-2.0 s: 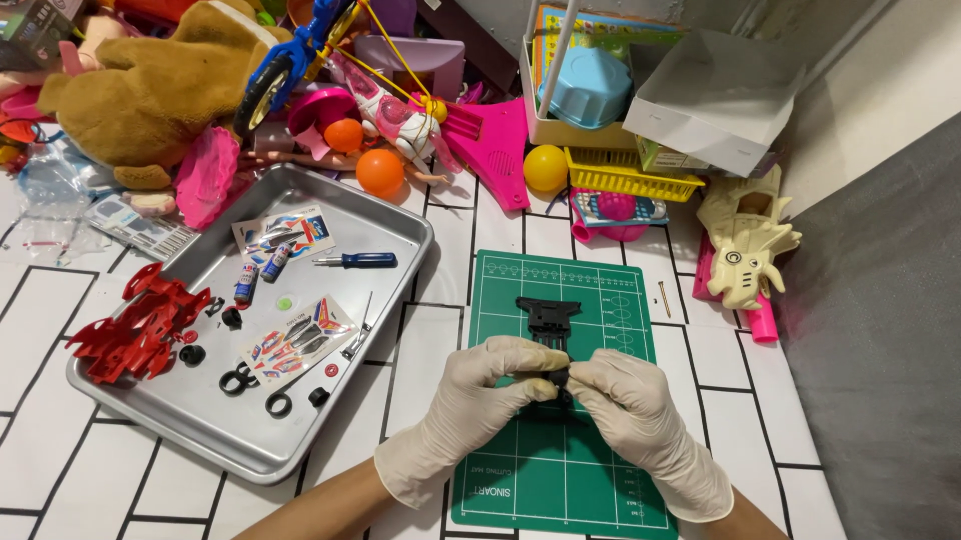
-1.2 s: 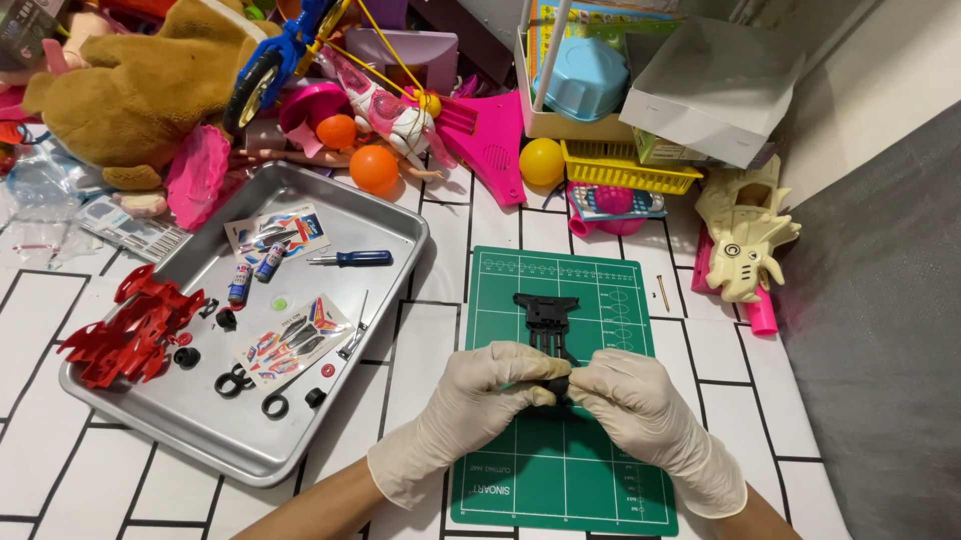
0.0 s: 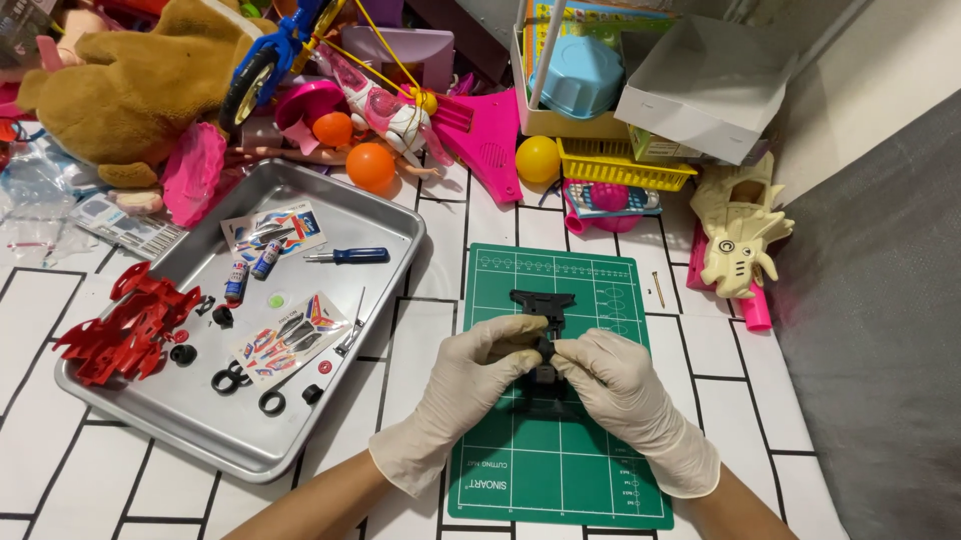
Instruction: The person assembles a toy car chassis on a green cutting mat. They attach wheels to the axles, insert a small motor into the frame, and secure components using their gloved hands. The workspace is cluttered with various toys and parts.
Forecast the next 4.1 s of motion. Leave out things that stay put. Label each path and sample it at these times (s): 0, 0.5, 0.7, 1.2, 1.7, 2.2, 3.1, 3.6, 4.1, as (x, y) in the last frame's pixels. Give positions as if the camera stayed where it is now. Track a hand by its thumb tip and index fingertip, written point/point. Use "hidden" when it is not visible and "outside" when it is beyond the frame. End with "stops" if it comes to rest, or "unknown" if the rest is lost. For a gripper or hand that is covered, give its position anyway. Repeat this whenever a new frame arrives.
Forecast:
black toy wheel with tire: (547, 348) (548, 356) (549, 359) (547, 363) (546, 365) (548, 369) (546, 360) (548, 366) (548, 353)
left hand: (538, 361)/(539, 323) (545, 358)/(537, 336) (546, 361)/(539, 344) (550, 371)/(542, 354) (550, 372)/(541, 356) (551, 375)/(541, 359) (545, 375)/(541, 344) (545, 384)/(542, 354) (533, 364)/(533, 329)
right hand: (555, 358)/(555, 348) (557, 353)/(551, 362) (555, 358)/(551, 363) (556, 361)/(552, 370) (557, 362)/(554, 373) (556, 363)/(551, 375) (557, 372)/(557, 359) (554, 373)/(555, 369) (570, 360)/(570, 336)

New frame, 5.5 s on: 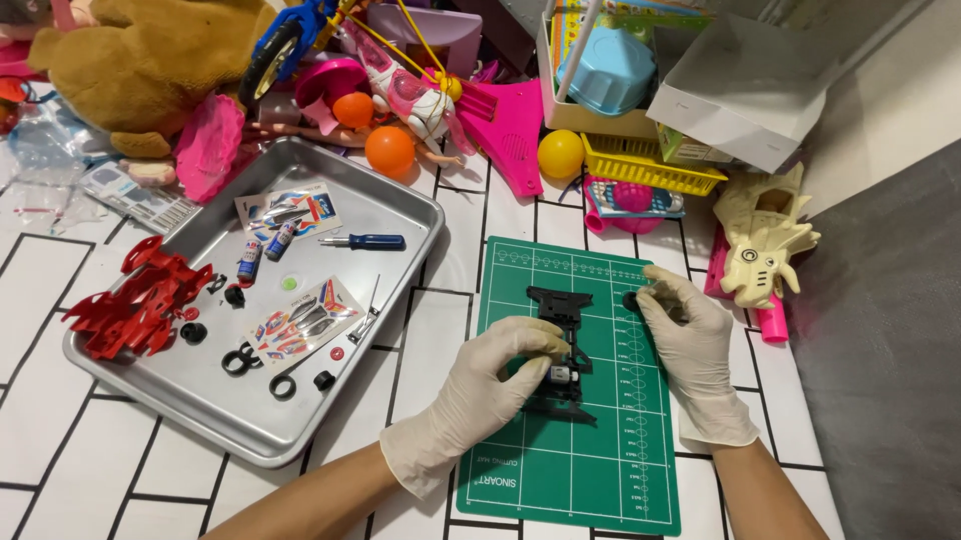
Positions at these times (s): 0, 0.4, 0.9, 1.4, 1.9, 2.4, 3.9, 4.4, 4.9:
black wheel hub: (234, 297) (234, 297) (234, 297) (234, 297) (234, 297) hidden hidden (240, 305) (513, 341)
small black plastic bracket: (363, 326) (363, 326) (363, 326) (363, 326) (363, 326) (377, 300) (455, 308) stops
left hand: (548, 360)/(560, 353) (556, 389)/(567, 379) (215, 268)/(236, 253) (332, 299)/(378, 286) (354, 295)/(369, 291) (353, 292)/(347, 288) (382, 294)/(387, 283) (239, 313)/(257, 290) (531, 355)/(539, 329)
right hand: (637, 296)/(647, 270) (633, 299)/(645, 268) (657, 311)/(694, 243) (675, 311)/(711, 248) (658, 308)/(699, 250) (656, 322)/(675, 268) (594, 357)/(600, 333) (610, 337)/(614, 330) (608, 341)/(605, 333)

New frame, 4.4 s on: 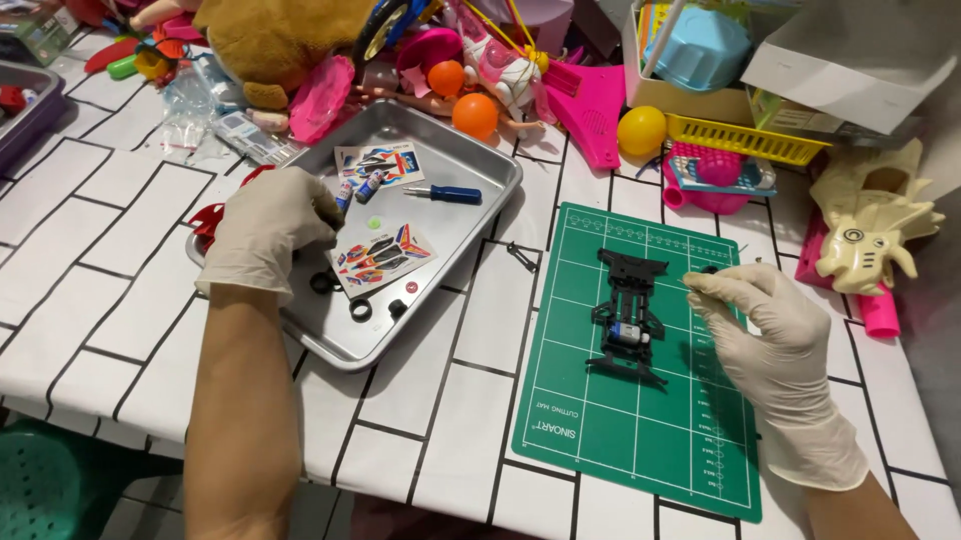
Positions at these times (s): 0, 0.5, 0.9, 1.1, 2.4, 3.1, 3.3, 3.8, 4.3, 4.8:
black wheel hub: (326, 235) (587, 266) (613, 316) (618, 320) (615, 325) (624, 336) (627, 342) (626, 337) (629, 340) (629, 351)
thin metal axle: hidden hidden (648, 307) (625, 330) (624, 329) (628, 339) hidden hidden hidden hidden
left hand: (325, 241)/(342, 225) (605, 284)/(616, 255) (626, 332)/(624, 293) (627, 334)/(626, 297) (624, 335)/(626, 302) (627, 342)/(631, 313) (620, 352)/(627, 324) (622, 351)/(631, 323) (626, 353)/(637, 328) (619, 365)/(635, 334)
right hand: (688, 290)/(694, 279) (686, 294)/(683, 283) (678, 303)/(665, 301) (646, 324)/(638, 326) (648, 329)/(634, 325) (647, 338)/(629, 337) (643, 346)/(631, 357) (645, 347)/(631, 350) (653, 345)/(650, 345) (643, 353)/(625, 350)

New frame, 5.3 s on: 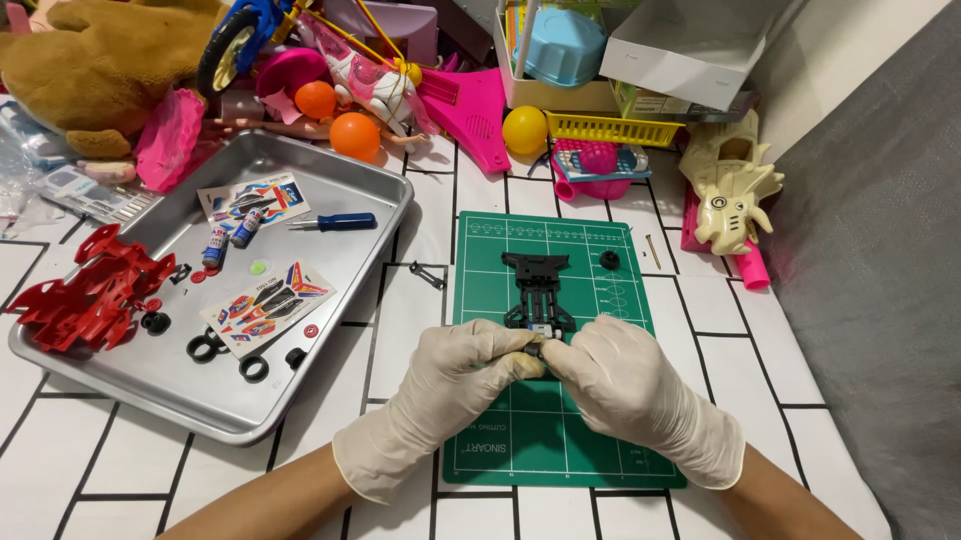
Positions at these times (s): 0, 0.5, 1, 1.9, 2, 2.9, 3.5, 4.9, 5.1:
black wheel hub: (533, 349) (538, 357) (540, 350) (577, 313) (580, 307) (575, 307) (555, 322) (553, 339) (551, 336)
black rubber tire: (254, 368) (254, 368) (254, 368) hidden hidden (478, 325) (541, 319) (548, 339) (546, 336)
left hand: (535, 375)/(533, 338) (530, 378)/(539, 340) (541, 354)/(541, 326) (326, 333)/(347, 311) (276, 365)/(287, 336) (476, 346)/(499, 303) (543, 325)/(543, 290) (547, 346)/(545, 319) (548, 343)/(542, 309)
right hand: (564, 349)/(553, 354) (550, 352)/(544, 368) (549, 346)/(539, 347) (588, 325)/(578, 311) (594, 320)/(586, 309) (586, 318)/(581, 310) (564, 323)/(554, 330) (560, 332)/(557, 346) (559, 331)/(552, 342)

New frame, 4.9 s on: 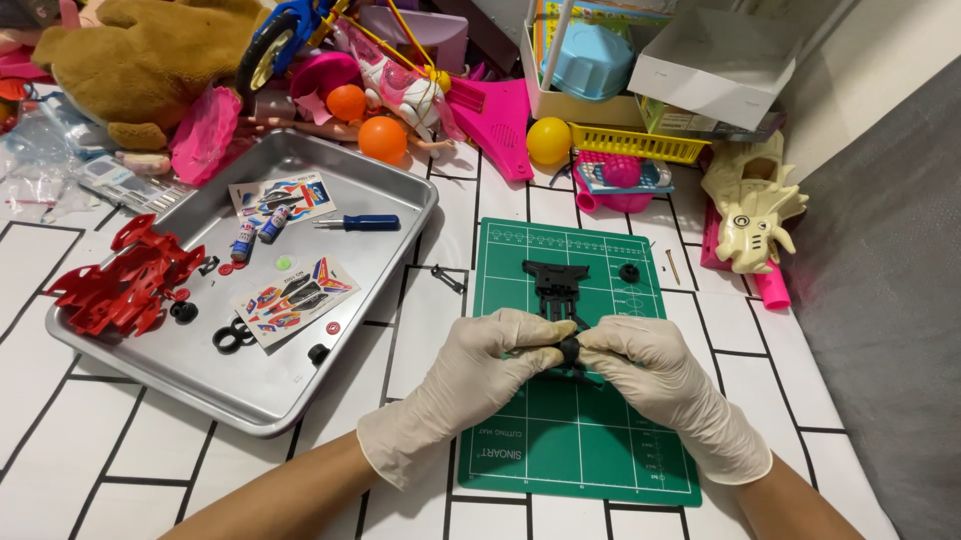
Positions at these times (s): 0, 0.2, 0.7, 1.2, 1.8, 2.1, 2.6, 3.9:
left hand: (565, 356)/(565, 329) (567, 353)/(563, 319) (566, 358)/(565, 328) (566, 362)/(565, 328) (567, 369)/(563, 336) (566, 368)/(559, 334) (564, 374)/(559, 338) (578, 351)/(570, 297)

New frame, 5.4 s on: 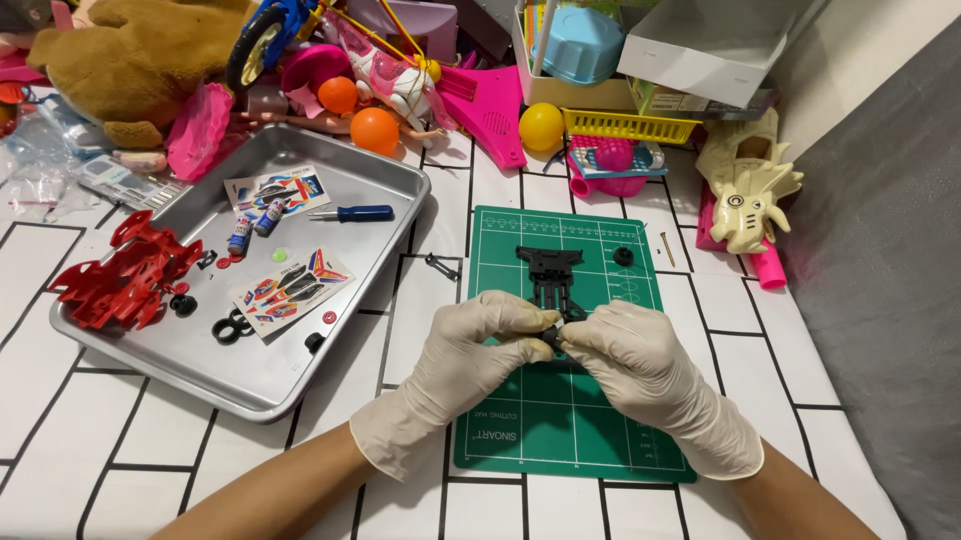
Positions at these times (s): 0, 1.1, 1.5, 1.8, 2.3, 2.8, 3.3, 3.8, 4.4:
black wheel hub: (553, 336) (554, 326) (550, 315) (538, 308) (566, 296) (613, 277) (630, 273) stops
black rubber tire: (551, 336) (551, 326) (548, 315) (536, 308) (565, 296) (611, 277) (630, 273) stops
thin metal axle: hidden hidden (560, 316) (560, 314) (591, 293) (627, 269) (643, 261) stops
small black plastic bracket: (441, 266) (441, 266) (441, 266) (441, 266) (441, 266) hidden hidden hidden (465, 279)
left hand: (556, 347)/(549, 316) (558, 332)/(557, 303) (553, 330)/(551, 295) (546, 316)/(542, 284) (531, 297)/(531, 269) (469, 263)/(484, 242) (442, 282)/(462, 270) (439, 283)/(455, 277) (459, 272)/(472, 268)
right hand: (566, 337)/(553, 342) (564, 324)/(561, 331) (567, 318)/(563, 315) (581, 311)/(576, 308) (610, 287)/(608, 276) (629, 263)/(632, 255) (645, 253)/(648, 244) (647, 255)/(649, 245) (647, 254)/(653, 239)

